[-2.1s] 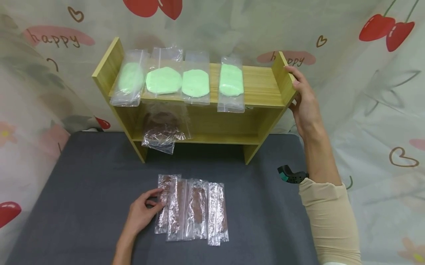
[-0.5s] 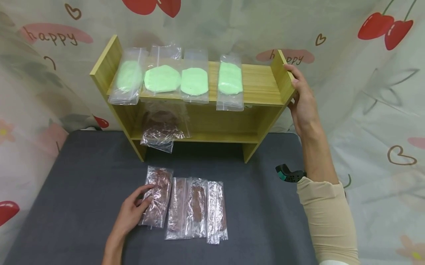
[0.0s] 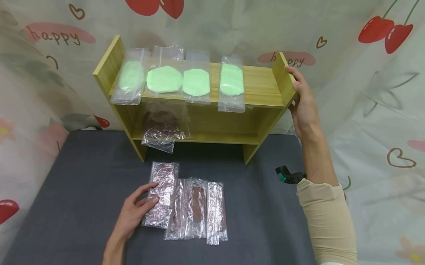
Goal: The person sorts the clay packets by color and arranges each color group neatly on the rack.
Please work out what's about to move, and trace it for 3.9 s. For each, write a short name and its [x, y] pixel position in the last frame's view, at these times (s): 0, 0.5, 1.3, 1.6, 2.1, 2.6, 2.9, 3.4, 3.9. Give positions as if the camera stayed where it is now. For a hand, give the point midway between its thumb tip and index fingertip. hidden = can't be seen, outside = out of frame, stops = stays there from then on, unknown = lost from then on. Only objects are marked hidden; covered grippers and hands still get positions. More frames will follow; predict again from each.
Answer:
brown clay packet in clear bag: [161, 195] [165, 188] [158, 154] [169, 144] [183, 137] [192, 133] [193, 131] [194, 129] [193, 127]
left hand: [160, 189] [159, 185] [153, 160] [165, 150] [181, 139] [189, 133] [190, 131] stops

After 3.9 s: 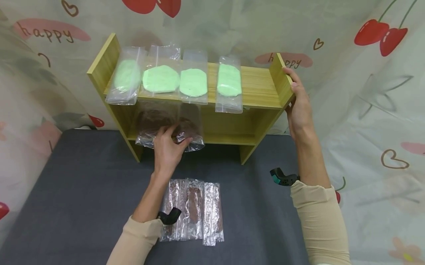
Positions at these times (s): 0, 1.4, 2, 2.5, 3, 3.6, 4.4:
brown clay packet in clear bag: [174, 203] [174, 203] [174, 203] [174, 203] [174, 203] [170, 213] [171, 213]
left hand: [187, 131] [167, 161] [165, 178] [165, 189] [168, 199] [173, 201] [179, 202]

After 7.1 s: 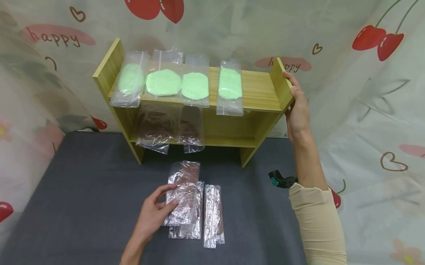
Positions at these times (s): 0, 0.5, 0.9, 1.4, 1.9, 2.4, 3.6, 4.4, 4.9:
brown clay packet in clear bag: [182, 194] [193, 194] [204, 190] [211, 172] [212, 151] [213, 138] [211, 132] stops
left hand: [180, 191] [191, 195] [197, 192] [203, 178] [206, 158] [209, 141] [210, 135] [207, 138] [199, 144]

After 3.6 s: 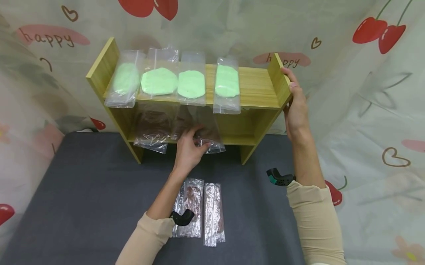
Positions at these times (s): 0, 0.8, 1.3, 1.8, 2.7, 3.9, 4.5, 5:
left hand: [208, 134] [205, 136] [197, 143] [191, 158] [186, 184] [196, 203] stops

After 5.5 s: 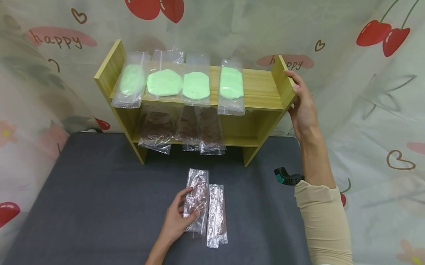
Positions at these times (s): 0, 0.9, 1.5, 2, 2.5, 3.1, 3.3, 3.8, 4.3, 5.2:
brown clay packet in clear bag: [197, 200] [196, 192] [191, 177] [182, 166] [189, 152] [205, 144] [210, 143] [218, 138] [227, 136] [232, 135]
left hand: [197, 198] [196, 195] [191, 183] [183, 173] [191, 157] [202, 142] [206, 139] [214, 131] [225, 129] [234, 130]

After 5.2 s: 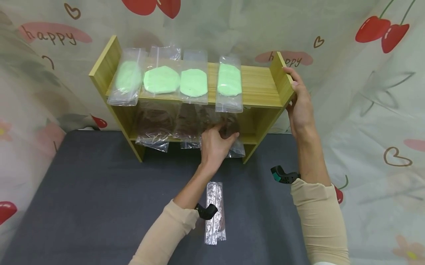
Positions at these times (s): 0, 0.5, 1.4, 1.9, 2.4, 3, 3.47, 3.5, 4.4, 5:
left hand: [232, 128] [225, 131] [206, 167] [207, 187] [209, 203] [211, 211] [218, 211] [219, 211] [216, 207] [212, 202]

